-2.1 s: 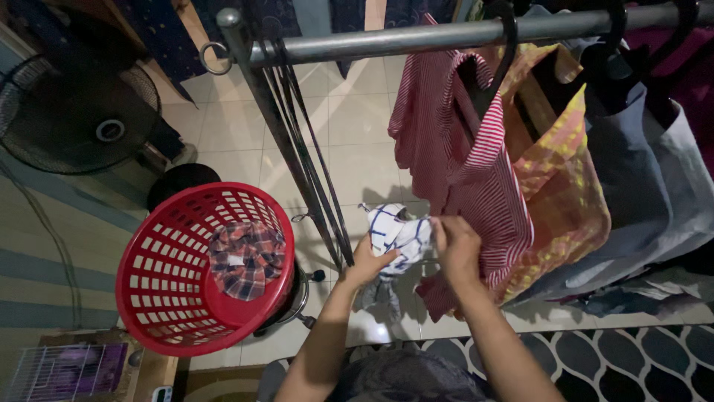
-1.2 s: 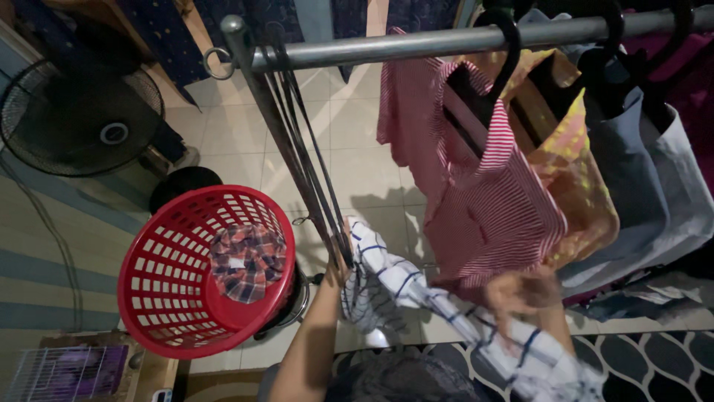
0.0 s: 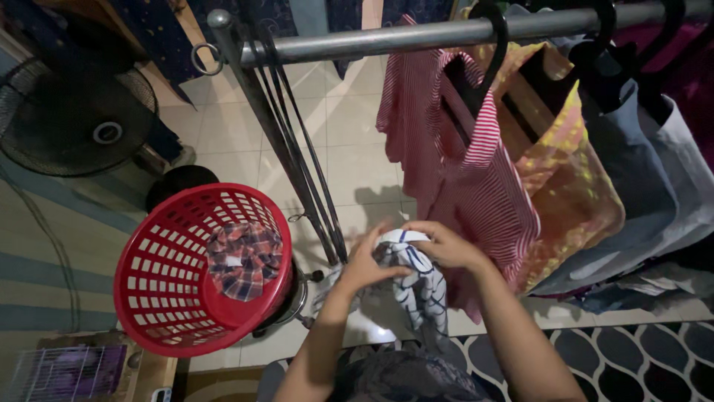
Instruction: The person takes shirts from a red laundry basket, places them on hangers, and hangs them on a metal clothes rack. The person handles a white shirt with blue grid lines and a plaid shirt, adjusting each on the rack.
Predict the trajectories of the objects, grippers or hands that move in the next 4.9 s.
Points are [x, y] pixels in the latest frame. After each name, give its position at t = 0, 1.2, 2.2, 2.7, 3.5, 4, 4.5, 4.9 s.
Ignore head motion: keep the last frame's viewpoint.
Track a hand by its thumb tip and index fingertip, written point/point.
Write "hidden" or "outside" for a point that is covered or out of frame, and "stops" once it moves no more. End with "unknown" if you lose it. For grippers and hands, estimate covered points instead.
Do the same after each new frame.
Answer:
white shirt with blue grid lines: [413, 274] [402, 258] [400, 268] [394, 271] [398, 271] [398, 261] [391, 263] [394, 272]
left hand: [402, 268]/[382, 225] [390, 253]/[383, 247] [400, 266]/[400, 255] [376, 253]/[384, 253] [388, 259]/[391, 252] [395, 257]/[396, 250] [387, 255]/[395, 248] [381, 253]/[386, 250]
right hand: [412, 243]/[401, 235] [424, 236]/[422, 227] [417, 240]/[413, 240] [405, 264]/[405, 247] [410, 249]/[408, 242] [409, 244]/[410, 233] [407, 250]/[410, 239] [403, 254]/[406, 242]

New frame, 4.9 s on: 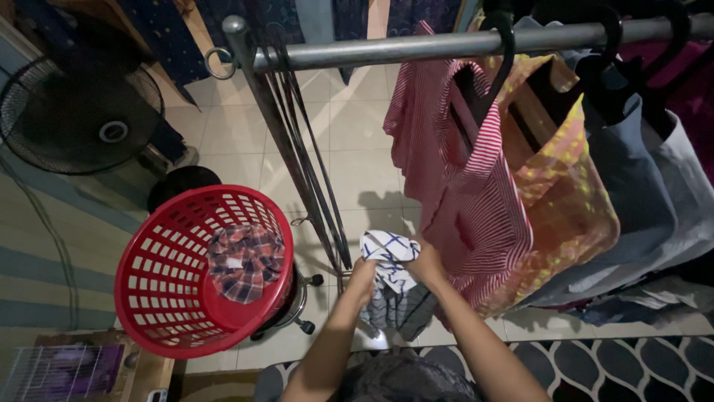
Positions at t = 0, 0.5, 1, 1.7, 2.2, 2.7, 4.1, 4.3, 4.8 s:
white shirt with blue grid lines: [393, 274] [392, 272] [394, 270] [404, 281] [381, 267] [381, 255] [350, 264] [359, 250] [399, 242]
left hand: [381, 254]/[385, 252] [377, 252]/[372, 247] [383, 259]/[383, 254] [387, 261]/[397, 254] [376, 255]/[385, 248] [381, 246]/[385, 241] [346, 241]/[341, 250] [366, 221]/[376, 240] [376, 238]/[360, 248]
right hand: [402, 256]/[406, 244] [402, 260]/[403, 244] [403, 259]/[397, 251] [409, 245]/[396, 251] [402, 254]/[402, 244] [404, 243]/[409, 247] [408, 252]/[408, 232] [368, 282]/[378, 250] [423, 228]/[413, 225]

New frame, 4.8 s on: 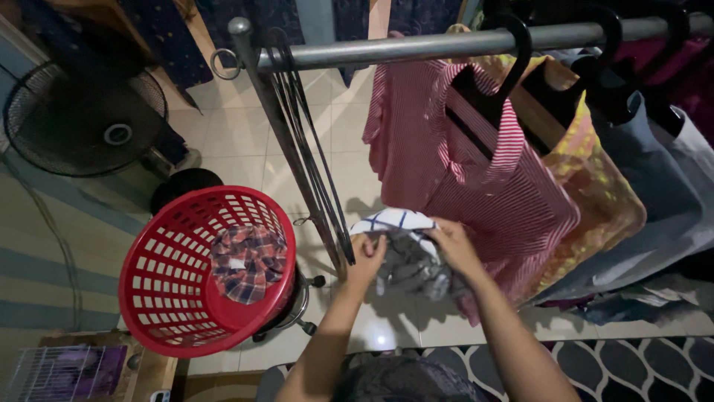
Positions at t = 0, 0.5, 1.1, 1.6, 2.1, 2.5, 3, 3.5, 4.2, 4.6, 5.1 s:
white shirt with blue grid lines: [404, 246] [411, 279] [365, 274] [380, 254] [392, 272] [400, 263] [377, 291] [363, 320] [394, 314] [404, 266] [386, 250]
black plastic hanger: hidden hidden hidden hidden hidden hidden hidden [323, 130] [307, 134] [391, 108] [479, 113]
left hand: [381, 242]/[366, 252] [366, 241]/[366, 236] [356, 235]/[353, 226] [319, 241]/[320, 228] [315, 244]/[314, 236] [326, 237]/[325, 227] [378, 238]/[380, 243] [387, 264]/[388, 254] [404, 261]/[398, 245] [391, 221]/[387, 214] [390, 179]/[384, 176]
right hand: [428, 232]/[418, 229] [446, 233]/[442, 224] [421, 263]/[422, 249] [424, 249]/[441, 231] [465, 236]/[467, 228] [464, 225]/[470, 215] [345, 186]/[349, 166] [312, 173]/[323, 140] [272, 170]/[320, 127] [385, 156]/[387, 136] [481, 145]/[479, 119]

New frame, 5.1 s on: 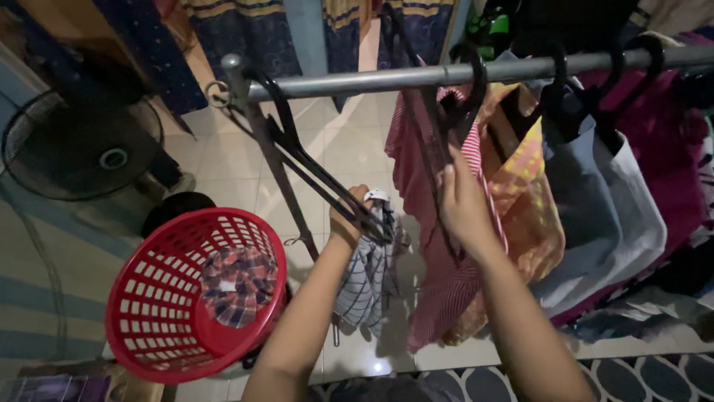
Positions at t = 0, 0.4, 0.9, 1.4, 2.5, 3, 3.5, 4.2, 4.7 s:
white shirt with blue grid lines: [366, 268] [373, 239] [383, 235] [376, 230] [389, 251] [417, 254] [421, 243] [444, 204] [436, 189]
black plastic hanger: [444, 140] [447, 221] [413, 258] [402, 254] [396, 225] [412, 213] [412, 177] [434, 119] [422, 117]
left hand: [371, 200]/[365, 197] [363, 178]/[358, 172] [396, 204]/[399, 186] [377, 211]/[388, 196] [363, 212]/[356, 196] [381, 208]/[371, 195] [382, 173]/[373, 155] [388, 146]/[385, 113] [395, 184]/[367, 166]
right hand: [447, 168]/[445, 145] [476, 278]/[476, 256] [433, 297]/[432, 276] [430, 279]/[420, 264] [483, 254]/[486, 246] [437, 278]/[442, 252] [485, 279]/[479, 244] [514, 192]/[516, 172] [502, 224]/[501, 201]

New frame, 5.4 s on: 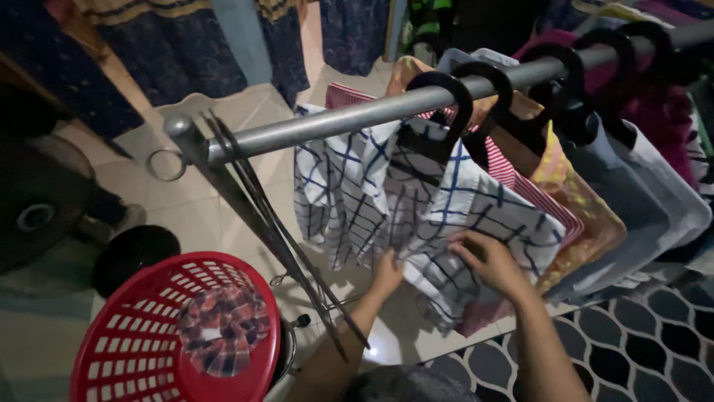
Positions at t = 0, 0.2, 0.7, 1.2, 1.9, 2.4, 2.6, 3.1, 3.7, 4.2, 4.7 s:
white shirt with blue grid lines: [424, 212] [423, 217] [432, 217] [454, 220] [450, 209] [453, 211] [456, 211] [436, 214] [432, 215] [439, 216] [439, 211]
left hand: [408, 254]/[395, 237] [400, 260]/[388, 252] [384, 265]/[386, 252] [417, 234]/[410, 207] [408, 231]/[409, 216] [404, 194]/[397, 193] [408, 212]/[401, 210] [405, 223]/[400, 216] [404, 227]/[399, 217] [401, 231]/[407, 222] [405, 225]/[402, 223]
right hand: [456, 251]/[454, 244] [479, 266]/[486, 244] [495, 279]/[509, 280] [428, 241]/[434, 231] [419, 233]/[432, 223] [430, 229]/[437, 223] [426, 218]/[433, 214] [414, 226]/[427, 224] [412, 227]/[424, 222] [410, 228]/[421, 224] [414, 223]/[423, 220]

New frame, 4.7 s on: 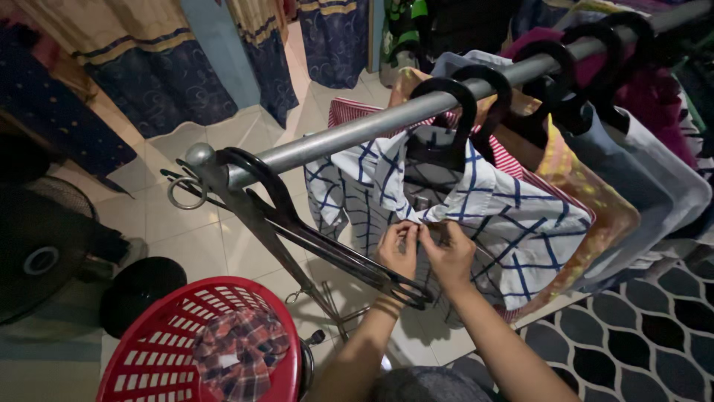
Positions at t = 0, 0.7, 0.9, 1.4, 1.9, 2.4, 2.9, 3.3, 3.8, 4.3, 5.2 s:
white shirt with blue grid lines: [446, 212] [443, 218] [443, 219] [445, 219] [441, 219] [440, 220] [442, 221] [441, 218] [441, 221] [440, 222] [441, 228]
left hand: [414, 229]/[410, 228] [410, 231]/[404, 227] [411, 243]/[393, 228] [405, 245]/[401, 241] [401, 249]/[400, 244] [397, 250]/[395, 248] [402, 248]/[399, 244] [401, 251]/[399, 243] [401, 248]/[398, 244] [400, 258]/[387, 242] [393, 266]/[389, 257]
right hand: [424, 227]/[432, 223] [425, 233]/[435, 229] [422, 236]/[435, 230] [420, 247]/[419, 236] [414, 246]/[416, 237] [417, 248]/[424, 241] [411, 250]/[412, 244] [410, 248]/[411, 241] [408, 249]/[414, 241] [409, 250]/[419, 247] [403, 266]/[406, 261]

